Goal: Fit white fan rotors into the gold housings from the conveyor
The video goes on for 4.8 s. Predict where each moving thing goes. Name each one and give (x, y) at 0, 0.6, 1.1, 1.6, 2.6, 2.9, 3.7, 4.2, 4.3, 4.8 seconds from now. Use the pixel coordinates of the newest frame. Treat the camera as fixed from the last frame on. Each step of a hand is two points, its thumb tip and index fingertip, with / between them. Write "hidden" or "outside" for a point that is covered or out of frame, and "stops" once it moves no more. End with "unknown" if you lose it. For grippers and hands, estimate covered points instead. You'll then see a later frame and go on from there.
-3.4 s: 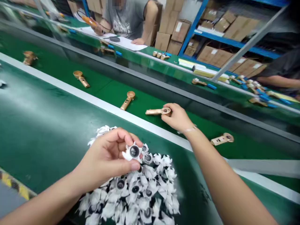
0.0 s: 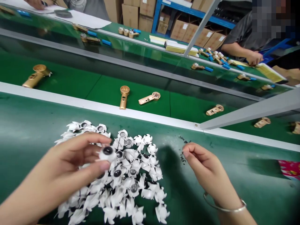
gold fan housing: (150, 98) (150, 98) (150, 98) (127, 92) (142, 157) (131, 147) (125, 98) stops
white fan rotor: hidden (142, 171) (140, 165) (137, 160) (130, 149) (118, 142) hidden hidden hidden hidden
white fan rotor: hidden hidden hidden hidden hidden hidden hidden (86, 119) (107, 139) (128, 166)
right hand: (184, 151)/(183, 158) (152, 168)/(150, 174) (152, 171)/(144, 170) (127, 89)/(128, 83) (139, 163)/(135, 135) (124, 150)/(123, 126) (188, 148)/(183, 149) (181, 147)/(179, 154) (173, 147)/(172, 153) (139, 163)/(133, 170)

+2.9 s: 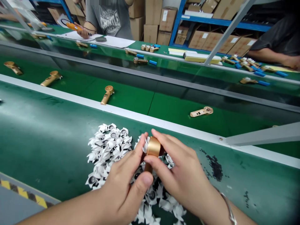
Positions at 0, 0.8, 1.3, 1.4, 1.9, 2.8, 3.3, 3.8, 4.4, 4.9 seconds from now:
gold fan housing: (152, 152) (144, 105) stops
gold fan housing: (202, 112) (202, 112) (202, 112) (202, 112) (202, 112) (166, 138) (160, 173) (161, 163) (160, 164) (161, 118)
white fan rotor: hidden hidden (117, 123) (134, 142) (153, 168) (132, 139) (149, 164) (153, 156) (152, 156) hidden
right hand: (151, 153)/(149, 131) (211, 163)/(205, 163) (203, 160)/(201, 168) (194, 159)/(194, 165) (164, 168)/(160, 173) (173, 139)/(168, 120) (159, 183)/(162, 152) (157, 175)/(162, 147) (160, 176)/(162, 147) (155, 108)/(157, 110)

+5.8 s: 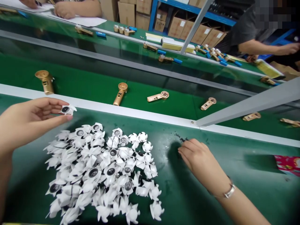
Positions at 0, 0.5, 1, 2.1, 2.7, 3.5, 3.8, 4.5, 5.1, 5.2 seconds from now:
gold fan housing: (158, 96) (158, 96) (158, 96) (74, 154) hidden (131, 93) (102, 93) stops
white fan rotor: hidden (106, 161) (107, 161) (102, 145) (109, 145) hidden hidden hidden hidden hidden
white fan rotor: hidden hidden hidden hidden hidden hidden (77, 133) (65, 125) (93, 157) (95, 160)
right hand: (181, 150)/(180, 155) (139, 156)/(135, 162) (118, 159)/(112, 166) (115, 162)/(116, 129) (120, 159)/(120, 133) (137, 94)/(142, 88) (130, 111)/(130, 112) (120, 119)/(123, 119) (107, 152)/(99, 159) (109, 154)/(102, 162)

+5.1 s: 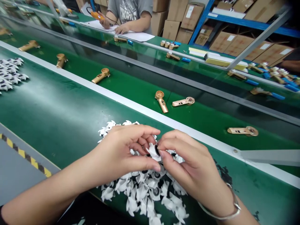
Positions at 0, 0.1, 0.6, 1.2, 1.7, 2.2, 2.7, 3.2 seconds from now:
gold fan housing: (183, 102) (183, 102) (183, 102) (163, 96) (170, 162) (188, 170) (170, 161) (168, 158)
white fan rotor: (154, 152) (156, 154) (157, 154) (132, 126) (147, 142) (167, 145) (158, 147) (157, 148)
left hand: (159, 168)/(160, 134) (163, 174)/(161, 140) (164, 173)/(162, 146) (137, 123)/(137, 118) (143, 135)/(150, 126) (169, 152)/(176, 139) (169, 173)/(165, 140) (171, 179)/(159, 146)
right hand: (163, 151)/(159, 155) (165, 154)/(161, 158) (166, 161)/(158, 161) (165, 93)/(167, 89) (174, 159)/(178, 137) (193, 165)/(186, 136) (172, 167)/(179, 137) (170, 165)/(175, 138)

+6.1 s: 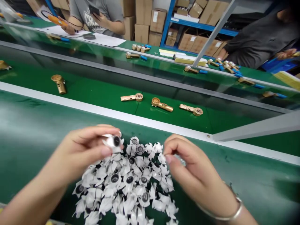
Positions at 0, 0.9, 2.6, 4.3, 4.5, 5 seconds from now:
gold fan housing: (132, 97) (132, 97) (143, 157) (166, 111) stops
white fan rotor: (96, 128) (115, 139) (128, 154) hidden hidden hidden
right hand: (172, 155)/(171, 162) (132, 137)/(123, 130) (142, 174)/(133, 140) (179, 146)/(178, 151) (150, 164)/(145, 169) (145, 161)/(140, 168)

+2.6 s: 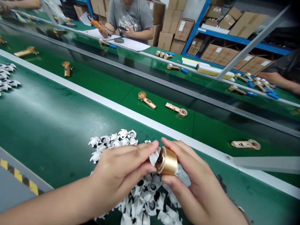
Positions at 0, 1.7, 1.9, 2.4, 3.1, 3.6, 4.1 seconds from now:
gold fan housing: (166, 162) (190, 120) stops
gold fan housing: (176, 109) (176, 109) (176, 109) (176, 109) (140, 92) (151, 159) (166, 175)
white fan rotor: hidden hidden (156, 166) (157, 169) (116, 137) (141, 148) (151, 164)
right hand: (164, 180)/(161, 144) (198, 160)/(196, 165) (173, 172)/(170, 176) (167, 167)/(163, 173) (140, 93)/(143, 89) (154, 170)/(156, 140) (162, 182)/(163, 152)

